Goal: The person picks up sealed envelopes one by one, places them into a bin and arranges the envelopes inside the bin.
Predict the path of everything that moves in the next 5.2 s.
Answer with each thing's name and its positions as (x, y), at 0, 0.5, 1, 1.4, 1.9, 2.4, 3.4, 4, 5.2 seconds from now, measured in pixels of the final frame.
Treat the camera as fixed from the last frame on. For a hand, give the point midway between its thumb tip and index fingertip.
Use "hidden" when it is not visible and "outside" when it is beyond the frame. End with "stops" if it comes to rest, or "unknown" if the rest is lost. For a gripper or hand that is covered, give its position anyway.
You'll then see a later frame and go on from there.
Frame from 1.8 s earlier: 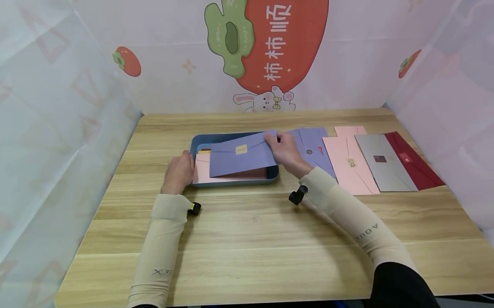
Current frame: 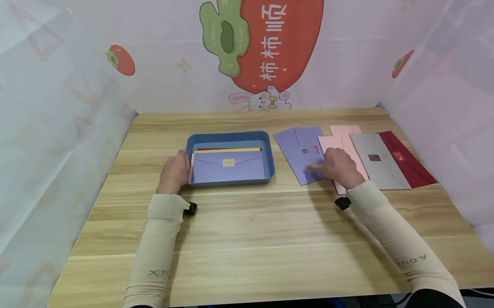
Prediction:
purple envelope with round seal: (299, 156) (299, 156) (301, 156) (302, 157) (298, 154) (302, 141) (317, 131) (298, 141) (270, 147)
right hand: (314, 168) (315, 173) (318, 171) (317, 169) (313, 161) (318, 143) (341, 124) (323, 130) (291, 133)

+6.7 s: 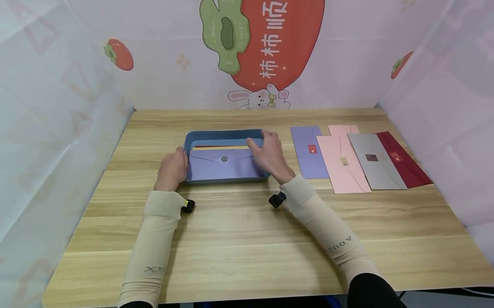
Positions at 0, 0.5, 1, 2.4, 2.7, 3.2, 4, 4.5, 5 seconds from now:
pink envelope with tan stamp seal: (342, 164) (342, 164) (342, 164) (342, 164) (342, 164) (339, 161) (341, 162) (349, 152) (354, 148)
right hand: (252, 134) (268, 141) (298, 151) (357, 185) (357, 190) (357, 192) (366, 179) (374, 160) (388, 141)

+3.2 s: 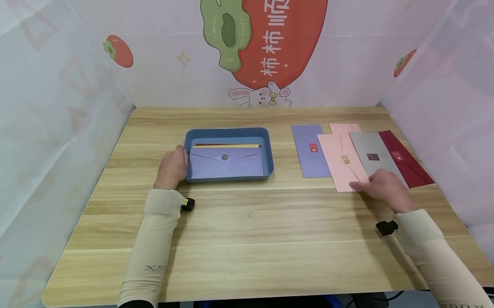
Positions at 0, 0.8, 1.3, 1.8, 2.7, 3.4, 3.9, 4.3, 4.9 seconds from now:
pink envelope with tan stamp seal: (343, 162) (344, 162) (350, 152) (356, 148) (344, 149) (338, 150) (334, 148) (327, 148) (318, 149)
right hand: (359, 192) (368, 179) (376, 159) (391, 141) (381, 138) (374, 138) (370, 136) (360, 136) (348, 137)

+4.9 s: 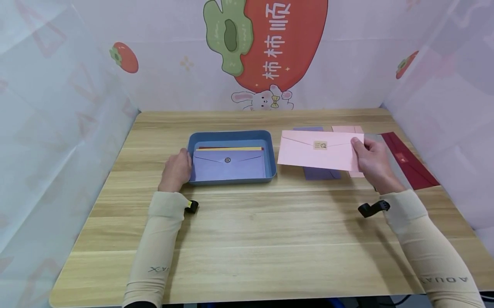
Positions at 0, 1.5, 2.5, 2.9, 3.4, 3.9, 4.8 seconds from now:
pink envelope with tan stamp seal: (320, 151) (290, 150) (270, 151) (262, 152) (250, 153) (234, 159) (230, 165)
right hand: (350, 139) (317, 137) (294, 137) (284, 136) (272, 136) (261, 146) (292, 146)

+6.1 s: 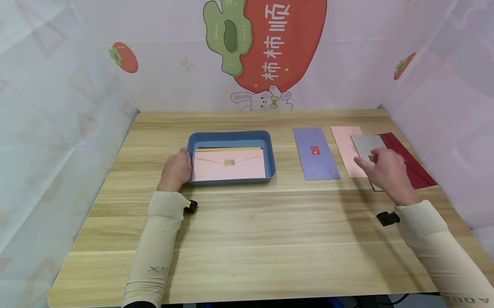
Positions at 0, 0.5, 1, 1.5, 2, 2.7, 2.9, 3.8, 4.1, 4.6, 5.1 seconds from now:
gray envelope with dark square seal: (370, 145) (370, 145) (370, 145) (377, 162) (378, 161) (378, 150) (379, 147) (379, 144) (373, 144) (362, 145) (350, 147)
right hand: (361, 159) (386, 176) (397, 188) (401, 185) (403, 182) (402, 168) (404, 161) (417, 149) (407, 146) (396, 144) (386, 144)

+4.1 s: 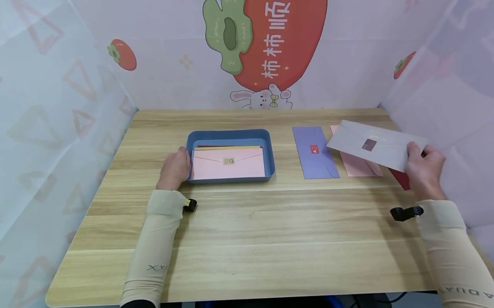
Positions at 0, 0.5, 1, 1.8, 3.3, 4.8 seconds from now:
gray envelope with dark square seal: (374, 144) (362, 145) (351, 148) (333, 145) (298, 147) (261, 148)
right hand: (407, 145) (396, 143) (385, 144) (365, 138) (325, 138) (284, 136)

